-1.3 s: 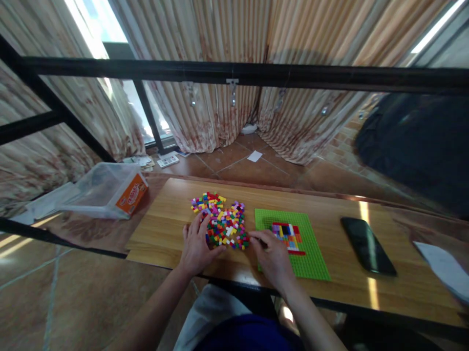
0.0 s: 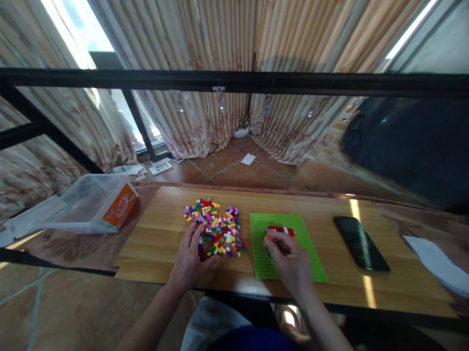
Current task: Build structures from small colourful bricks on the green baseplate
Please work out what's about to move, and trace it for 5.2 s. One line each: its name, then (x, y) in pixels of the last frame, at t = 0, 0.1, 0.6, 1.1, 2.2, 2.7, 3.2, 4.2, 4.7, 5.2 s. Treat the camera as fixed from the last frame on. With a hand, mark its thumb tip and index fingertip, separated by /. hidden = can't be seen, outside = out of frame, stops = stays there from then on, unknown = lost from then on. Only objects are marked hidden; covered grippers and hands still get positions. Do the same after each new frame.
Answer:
left hand: (215, 254)/(202, 226) (216, 253)/(203, 226) (216, 250)/(204, 224) (217, 250)/(204, 223) (217, 250)/(204, 223) (213, 253)/(203, 225) (186, 244)/(184, 225) (205, 258)/(208, 229) (214, 248)/(215, 229) (228, 240)/(230, 242)
right hand: (267, 241)/(267, 237) (289, 238)/(288, 235) (298, 231)/(287, 226) (297, 229)/(291, 221) (287, 228)/(282, 230) (309, 229)/(301, 228) (211, 265)/(207, 264) (222, 245)/(220, 235) (229, 230)/(225, 229) (229, 228)/(226, 229)

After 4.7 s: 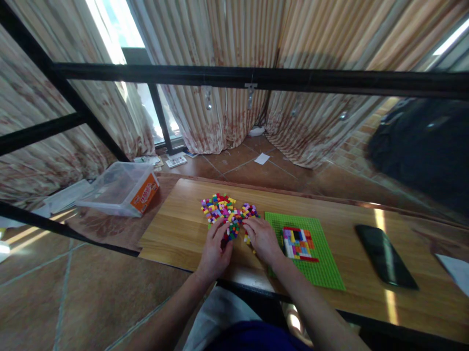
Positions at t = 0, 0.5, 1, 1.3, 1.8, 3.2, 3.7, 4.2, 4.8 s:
small red brick: hidden (244, 231) (243, 230) (243, 231) (231, 230) (257, 231) (323, 235) (310, 230) (310, 230)
left hand: (230, 240)/(232, 223) (245, 234)/(246, 237) (251, 235)/(249, 240) (250, 237)/(246, 241) (235, 235)/(230, 236) (261, 240)/(260, 238) (257, 240)/(253, 235) (226, 234)/(221, 229) (226, 232)/(222, 228)
right hand: (245, 225)/(240, 224) (247, 223)/(242, 224) (248, 223)/(244, 233) (247, 225)/(243, 235) (239, 218)/(242, 222) (262, 238)/(257, 234) (324, 237)/(316, 234) (312, 232)/(306, 230) (312, 232)/(305, 229)

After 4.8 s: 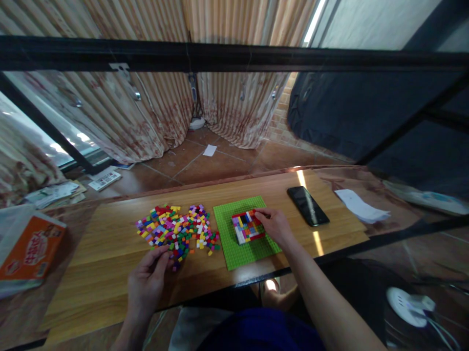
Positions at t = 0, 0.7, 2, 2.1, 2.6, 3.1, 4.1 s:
small red brick: (254, 212) (251, 212) (261, 221) (261, 221) (261, 216) (252, 216) (256, 219)
left hand: (171, 253)/(168, 248) (226, 237)/(226, 224) (249, 226)/(251, 209) (250, 226)/(251, 209) (250, 226)/(248, 208) (246, 230)/(247, 206) (247, 229)/(251, 204)
right hand: (256, 212)/(251, 211) (254, 212)/(247, 211) (265, 224)/(259, 222) (265, 223)/(260, 221) (263, 215)/(257, 213) (254, 217)/(248, 216) (257, 217)/(252, 218)

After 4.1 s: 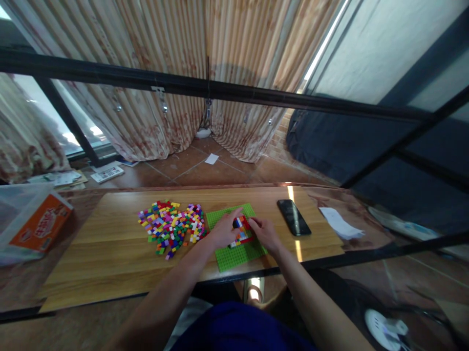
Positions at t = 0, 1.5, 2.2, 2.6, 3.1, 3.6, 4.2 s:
green baseplate with brick structure: (236, 236) (242, 227) stops
small orange brick: hidden hidden (167, 220) (203, 238) (199, 241) (193, 225) hidden
small yellow brick: hidden hidden (164, 222) (197, 237) (194, 243) (183, 241) (190, 257)
left hand: (237, 230)/(243, 208) (144, 224)/(151, 216) (166, 224)/(169, 217) (197, 240)/(200, 231) (193, 243)/(195, 239) (181, 242)/(181, 237) (188, 257)/(189, 256)
right hand: (248, 220)/(243, 222) (251, 235)/(253, 229) (254, 233)/(254, 227) (206, 242)/(203, 232) (201, 237)/(197, 240) (193, 230)/(187, 226) (186, 263)/(181, 260)

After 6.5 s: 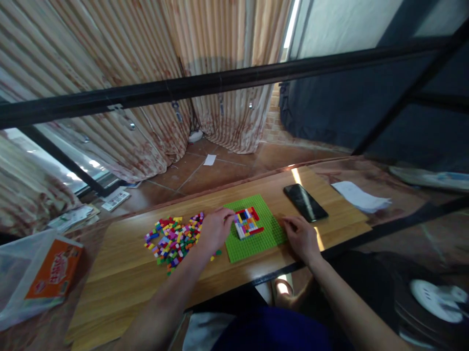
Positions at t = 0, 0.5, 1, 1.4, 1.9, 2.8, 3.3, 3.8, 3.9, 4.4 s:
small dark brick: hidden hidden hidden hidden hidden hidden (227, 240) (248, 218) (250, 216) (253, 215)
left hand: (232, 215)/(235, 217) (253, 212)/(254, 216) (251, 213)/(249, 210) (251, 215)/(252, 211) (230, 218)/(231, 212) (214, 259)/(220, 253) (226, 245)/(229, 243) (249, 222)/(251, 222) (249, 219)/(253, 218) (253, 217)/(257, 215)

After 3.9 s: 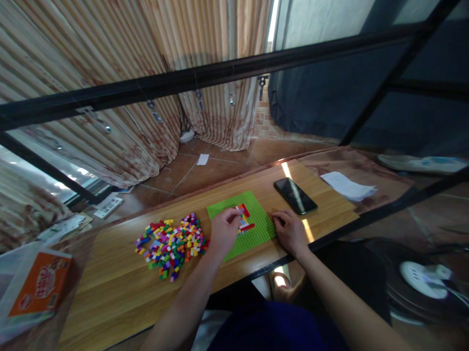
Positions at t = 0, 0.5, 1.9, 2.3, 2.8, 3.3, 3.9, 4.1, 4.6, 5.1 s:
small yellow brick: hidden hidden hidden hidden hidden hidden hidden (213, 232) (240, 212) hidden
left hand: (239, 217)/(243, 216) (243, 214)/(247, 212) (238, 225)/(246, 212) (215, 247)/(219, 230) (195, 263)/(198, 257) (188, 241)/(191, 237) (193, 236)/(194, 237) (212, 234)/(214, 234) (238, 219)/(242, 218) (244, 217)/(246, 218)

